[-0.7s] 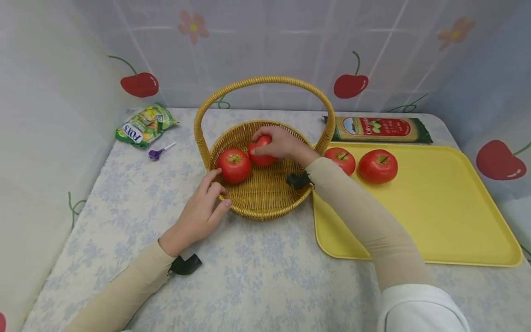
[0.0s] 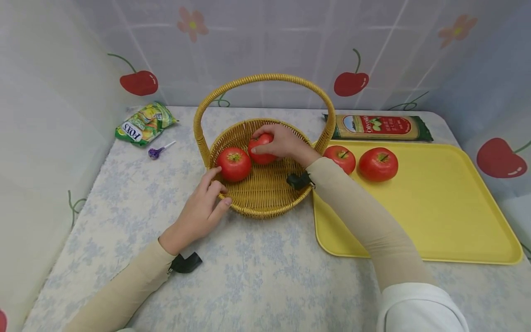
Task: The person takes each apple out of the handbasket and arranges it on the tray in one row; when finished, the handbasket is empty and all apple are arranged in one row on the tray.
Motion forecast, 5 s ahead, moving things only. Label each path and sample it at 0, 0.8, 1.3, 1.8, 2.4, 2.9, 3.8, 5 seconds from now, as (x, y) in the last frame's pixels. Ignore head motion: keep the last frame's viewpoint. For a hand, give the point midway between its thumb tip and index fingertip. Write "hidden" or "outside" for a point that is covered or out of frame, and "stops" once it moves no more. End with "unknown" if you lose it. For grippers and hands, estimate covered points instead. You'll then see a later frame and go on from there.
red apple: (263, 149) (264, 148) (265, 143) (264, 142) (284, 153) (313, 168) (396, 163) (426, 154)
right hand: (255, 144) (256, 142) (256, 137) (256, 138) (277, 152) (308, 168) (394, 159) (430, 143)

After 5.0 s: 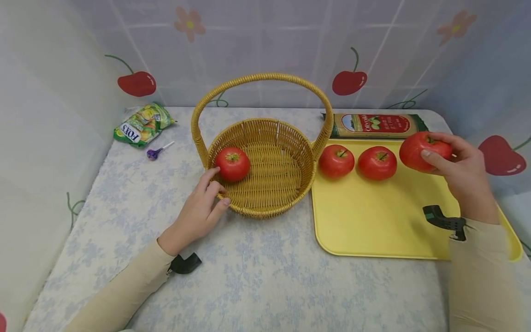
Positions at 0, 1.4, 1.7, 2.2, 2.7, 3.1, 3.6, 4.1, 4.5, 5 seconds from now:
red apple: (425, 152) (420, 160) (421, 160) (422, 161) (422, 162) (420, 164) stops
right hand: (429, 142) (416, 149) (418, 150) (420, 154) (422, 156) (421, 158) (425, 156) (424, 155) (423, 155) (428, 152)

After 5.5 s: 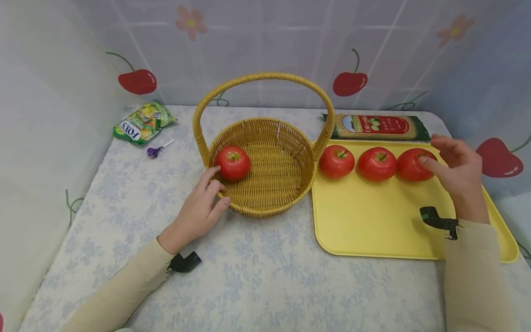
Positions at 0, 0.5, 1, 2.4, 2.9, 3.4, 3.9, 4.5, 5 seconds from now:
right hand: (427, 147) (392, 153) (339, 169) (233, 153) (234, 163) stops

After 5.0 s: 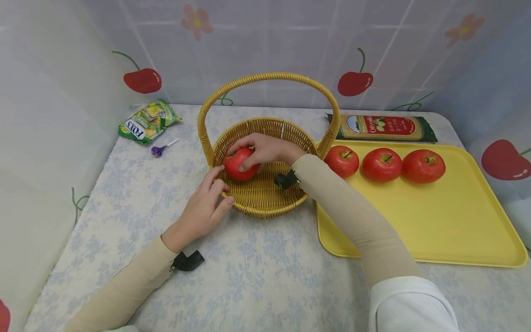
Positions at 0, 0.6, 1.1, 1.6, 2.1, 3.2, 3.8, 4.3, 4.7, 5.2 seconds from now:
red apple: (241, 164) (241, 162) (240, 154) (253, 152) (271, 160) (329, 167) (408, 161) (459, 156) (471, 153) (471, 163)
right hand: (236, 163) (236, 160) (237, 153) (249, 152) (266, 162) (327, 172) (410, 162) (463, 146) (475, 142) (474, 154)

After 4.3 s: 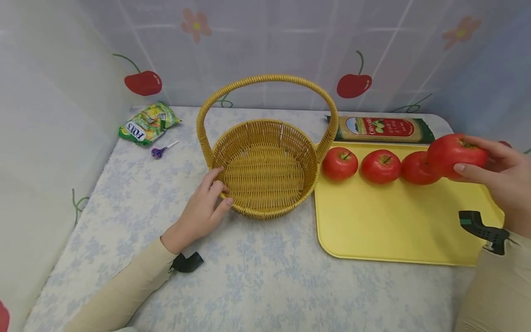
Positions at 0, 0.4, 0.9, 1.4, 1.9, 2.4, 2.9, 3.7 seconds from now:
red apple: (457, 157) (469, 154) (470, 165) (461, 167) stops
right hand: (461, 148) (474, 144) (473, 155) (464, 157) (468, 161) (469, 161) (470, 160) (483, 153)

